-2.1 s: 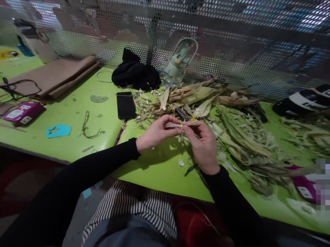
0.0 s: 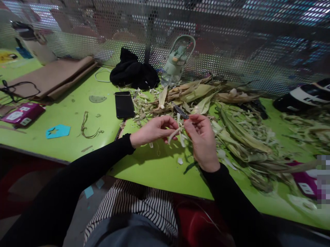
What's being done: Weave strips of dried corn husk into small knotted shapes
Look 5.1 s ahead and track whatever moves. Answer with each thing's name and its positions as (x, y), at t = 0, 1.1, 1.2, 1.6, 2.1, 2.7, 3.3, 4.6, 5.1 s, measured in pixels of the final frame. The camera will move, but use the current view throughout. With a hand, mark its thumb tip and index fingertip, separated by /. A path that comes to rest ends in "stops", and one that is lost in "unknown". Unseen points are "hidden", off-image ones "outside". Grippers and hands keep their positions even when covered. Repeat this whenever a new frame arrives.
knotted pale corn husk strips: (180, 129) (180, 126) (179, 125) (176, 123) (173, 123) (175, 126) (176, 126) (177, 130) (178, 125)
left hand: (181, 132)/(177, 129) (181, 128)/(176, 126) (180, 126)/(175, 124) (178, 124)/(175, 123) (175, 124)/(174, 121) (177, 123)/(178, 122) (178, 126)/(175, 127) (184, 134)/(177, 132) (180, 127)/(175, 127)
right hand: (186, 120)/(188, 116) (186, 120)/(180, 128) (182, 122)/(179, 127) (173, 130)/(176, 129) (177, 131)/(175, 123) (177, 129)/(178, 131) (178, 126)/(179, 127) (179, 128)/(180, 126) (178, 127)/(178, 124)

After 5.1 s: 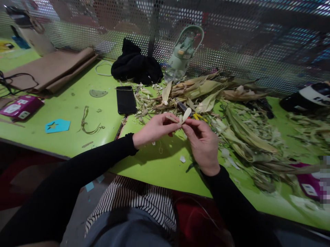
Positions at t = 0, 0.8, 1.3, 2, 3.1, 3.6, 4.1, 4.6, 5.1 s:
knotted pale corn husk strips: (183, 122) (180, 125) (176, 129) (181, 132) (178, 134) (179, 135) (180, 137) (181, 135) (183, 132)
left hand: (184, 125)/(180, 124) (181, 128)/(183, 131) (178, 138)/(179, 140) (179, 134)/(180, 136) (178, 136)/(182, 137) (179, 138)/(181, 136) (183, 142)/(184, 132) (181, 135)/(184, 126) (187, 131)/(180, 133)
right hand: (182, 125)/(182, 121) (182, 127)/(182, 121) (177, 130)/(175, 124) (183, 129)/(182, 128) (183, 135)/(183, 135) (182, 137)/(183, 134) (182, 136)/(185, 134) (184, 133)/(187, 133) (185, 131)/(191, 127)

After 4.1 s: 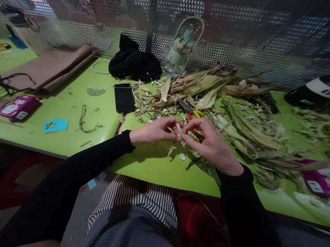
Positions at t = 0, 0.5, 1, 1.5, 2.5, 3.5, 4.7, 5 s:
knotted pale corn husk strips: (179, 134) (181, 132) (182, 129) (182, 125) (184, 129) (182, 126) (185, 134) (185, 130)
left hand: (183, 139)/(184, 129) (181, 132)/(183, 123) (187, 128)/(180, 130) (182, 123)/(181, 126) (184, 125)/(182, 126) (176, 129)/(178, 128) (186, 134)/(185, 136) (186, 129)/(183, 132)
right hand: (182, 134)/(185, 131) (184, 131)/(187, 130) (185, 128)/(191, 124) (185, 129)/(182, 123) (186, 125)/(185, 125) (184, 123)/(182, 124) (185, 123)/(185, 125) (186, 121)/(185, 121)

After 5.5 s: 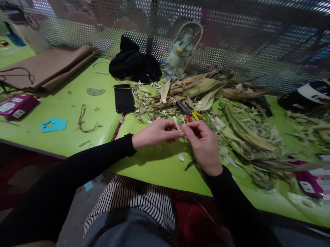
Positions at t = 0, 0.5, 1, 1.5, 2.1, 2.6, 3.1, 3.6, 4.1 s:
left hand: (189, 135)/(179, 135) (188, 132)/(181, 136) (182, 128)/(180, 121) (188, 135)/(182, 128) (183, 128)/(181, 126) (182, 134)/(179, 130) (184, 126)/(177, 136) (183, 135)/(180, 131) (182, 136)/(186, 131)
right hand: (181, 126)/(183, 128) (189, 121)/(188, 125) (183, 125)/(180, 123) (183, 128)/(188, 125) (183, 129)/(187, 128) (184, 125)/(184, 129) (189, 125)/(188, 130) (183, 125)/(183, 131) (186, 125)/(187, 122)

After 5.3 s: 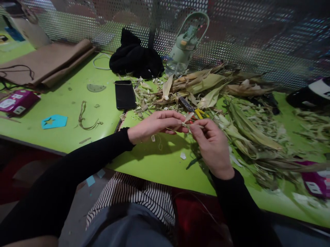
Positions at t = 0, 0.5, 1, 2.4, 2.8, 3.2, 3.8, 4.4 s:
knotted pale corn husk strips: (186, 124) (185, 128) (182, 129) (183, 126) (182, 125) (184, 128) (186, 134) (188, 128)
left hand: (186, 122)/(186, 122) (191, 130)/(187, 129) (188, 128)/(185, 128) (178, 123)/(185, 125) (182, 127)/(180, 121) (184, 135)/(181, 127) (185, 137)/(186, 133) (184, 125)/(185, 126)
right hand: (188, 124)/(189, 129) (190, 124)/(192, 131) (191, 125)/(195, 141) (196, 123)/(189, 129) (183, 126)/(184, 132) (183, 125)/(186, 131) (187, 124)/(189, 125) (195, 121)/(193, 123)

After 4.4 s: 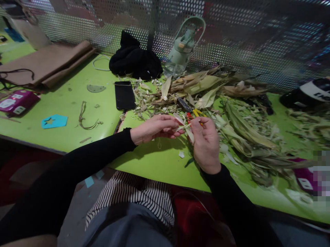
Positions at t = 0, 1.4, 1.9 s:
left hand: (182, 124)/(183, 125) (183, 129)/(182, 134) (181, 125)/(177, 129)
right hand: (192, 120)/(190, 122) (186, 120)/(186, 122) (183, 122)/(184, 126)

